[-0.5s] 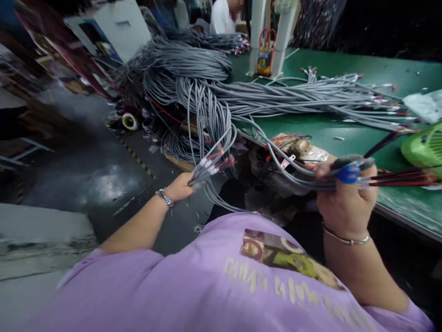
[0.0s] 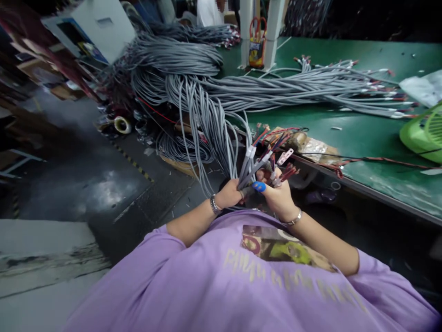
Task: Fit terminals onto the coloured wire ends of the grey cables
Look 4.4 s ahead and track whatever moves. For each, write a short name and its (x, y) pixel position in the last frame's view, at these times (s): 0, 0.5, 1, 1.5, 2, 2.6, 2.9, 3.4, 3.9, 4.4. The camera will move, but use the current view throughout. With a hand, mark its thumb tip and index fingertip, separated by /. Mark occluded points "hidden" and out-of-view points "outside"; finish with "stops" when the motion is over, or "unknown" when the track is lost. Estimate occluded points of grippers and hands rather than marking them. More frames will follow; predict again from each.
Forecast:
bunch of grey cables with coloured wire ends: (246, 172) (255, 174) (236, 169) (255, 176) (257, 172) (249, 171) (243, 169) (251, 174) (249, 179) (252, 173)
left hand: (261, 192)/(247, 196) (260, 201)/(253, 197) (249, 184)/(252, 184) (250, 198)/(257, 192) (258, 203)/(273, 161) (259, 200)/(261, 195) (255, 172)/(243, 189) (268, 188)/(255, 195) (264, 195)/(256, 197) (272, 183)/(260, 193)
right hand: (253, 185)/(261, 177) (256, 184)/(264, 184) (271, 170)/(267, 168) (254, 174)/(256, 172) (257, 183)/(251, 183) (247, 178)/(246, 177) (253, 179)/(248, 173) (255, 174)/(257, 178) (260, 173)/(260, 179) (265, 171)/(264, 181)

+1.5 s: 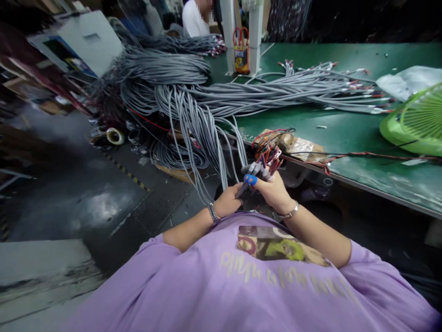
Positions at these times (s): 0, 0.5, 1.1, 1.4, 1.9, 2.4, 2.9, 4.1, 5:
bunch of grey cables with coloured wire ends: (247, 179) (248, 175) (242, 174) (235, 173) (243, 177) (242, 182) (244, 175) (241, 172) (240, 172)
left hand: (245, 200)/(251, 194) (251, 205)/(263, 163) (254, 202)/(255, 196) (247, 175)/(237, 192) (261, 190)/(249, 197) (258, 197)/(251, 199) (264, 185)/(254, 194) (262, 176)/(251, 185) (261, 180)/(250, 187)
right hand: (244, 177)/(247, 175) (247, 185)/(243, 186) (239, 182)/(238, 181) (245, 182)/(241, 176) (246, 177)/(249, 180) (252, 175)/(253, 181) (256, 173)/(256, 183) (258, 173)/(262, 173) (257, 175)/(258, 175)

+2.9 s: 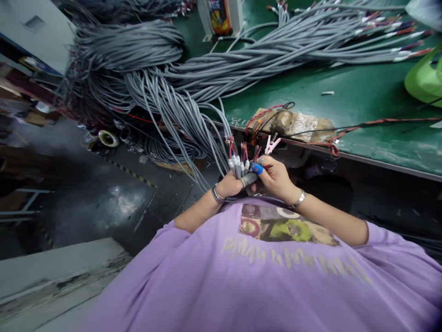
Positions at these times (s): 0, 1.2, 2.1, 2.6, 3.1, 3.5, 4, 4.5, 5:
bunch of grey cables with coloured wire ends: (240, 170) (236, 166) (235, 167) (235, 166) (230, 165) (229, 164) (228, 163) (239, 156) (245, 153)
left hand: (262, 178)/(254, 187) (259, 168)/(249, 177) (258, 173)/(248, 180) (256, 172)/(248, 180) (252, 168)/(249, 178) (251, 166)/(248, 174) (250, 164)/(246, 171) (260, 165)/(253, 171) (268, 163)/(259, 168)
right hand: (252, 167)/(254, 175) (255, 165)/(259, 164) (253, 169)/(255, 166) (252, 170)/(251, 166) (250, 165)/(253, 168) (251, 165)/(256, 167) (251, 168)/(256, 169) (284, 135)/(272, 152) (285, 124)/(264, 143)

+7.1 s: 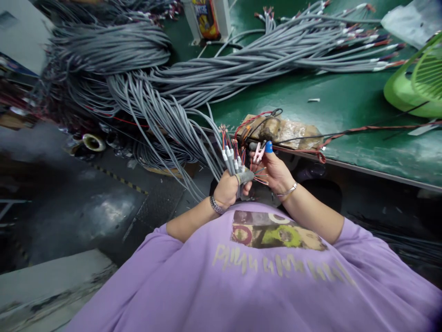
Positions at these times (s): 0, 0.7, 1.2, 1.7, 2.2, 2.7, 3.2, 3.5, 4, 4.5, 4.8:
bunch of grey cables with coloured wire ends: (233, 164) (227, 169) (230, 168) (231, 168) (224, 172) (227, 166) (230, 167) (229, 167) (227, 172) stops
left hand: (256, 173)/(248, 178) (251, 174)/(245, 180) (254, 171)/(248, 178) (255, 172)/(248, 181) (248, 176)/(243, 184) (251, 172)/(247, 179) (254, 172)/(249, 180) (253, 174)/(247, 183) (251, 175)/(247, 185) stops
right hand: (264, 137)/(254, 148) (266, 140)/(257, 150) (268, 137)/(254, 149) (267, 137)/(254, 151) (273, 138)/(256, 156) (265, 143)/(262, 154) (269, 133)/(256, 148) (272, 136)/(256, 153) (253, 174)/(255, 171) (252, 173)/(253, 171) (249, 171)/(249, 169)

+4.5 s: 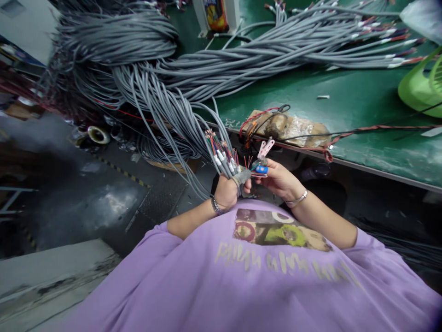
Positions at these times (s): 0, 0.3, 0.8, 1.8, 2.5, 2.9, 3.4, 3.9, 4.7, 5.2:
left hand: (253, 170)/(248, 178) (253, 174)/(247, 179) (255, 171)/(249, 176) (257, 169)/(251, 176) (256, 162)/(251, 169) (257, 167)/(253, 173) (256, 167)/(252, 173) (254, 174)/(249, 182) (256, 179)/(249, 187) (254, 169)/(247, 174)
right hand: (256, 170)/(257, 167) (254, 167)/(253, 165) (278, 138)/(261, 154) (284, 133)/(260, 151) (273, 135)/(262, 148) (270, 136)/(263, 146) (275, 134)/(263, 146) (261, 169)/(257, 169) (257, 164)/(261, 167) (279, 132)/(259, 152)

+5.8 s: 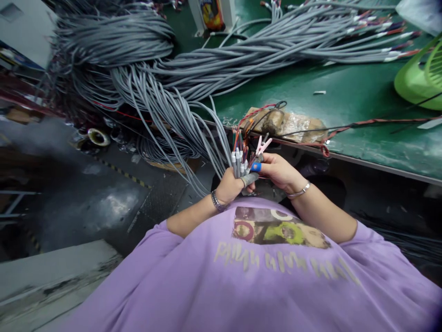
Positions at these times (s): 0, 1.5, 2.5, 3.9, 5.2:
bunch of grey cables with coloured wire ends: (239, 167) (233, 161) (229, 163) stops
left hand: (261, 176)/(253, 183) (257, 163)/(253, 170) (254, 163)/(251, 173) stops
right hand: (250, 168)/(251, 171) (272, 129)/(256, 145) (269, 133)/(260, 147) (277, 128)/(258, 146) (270, 131)/(259, 143)

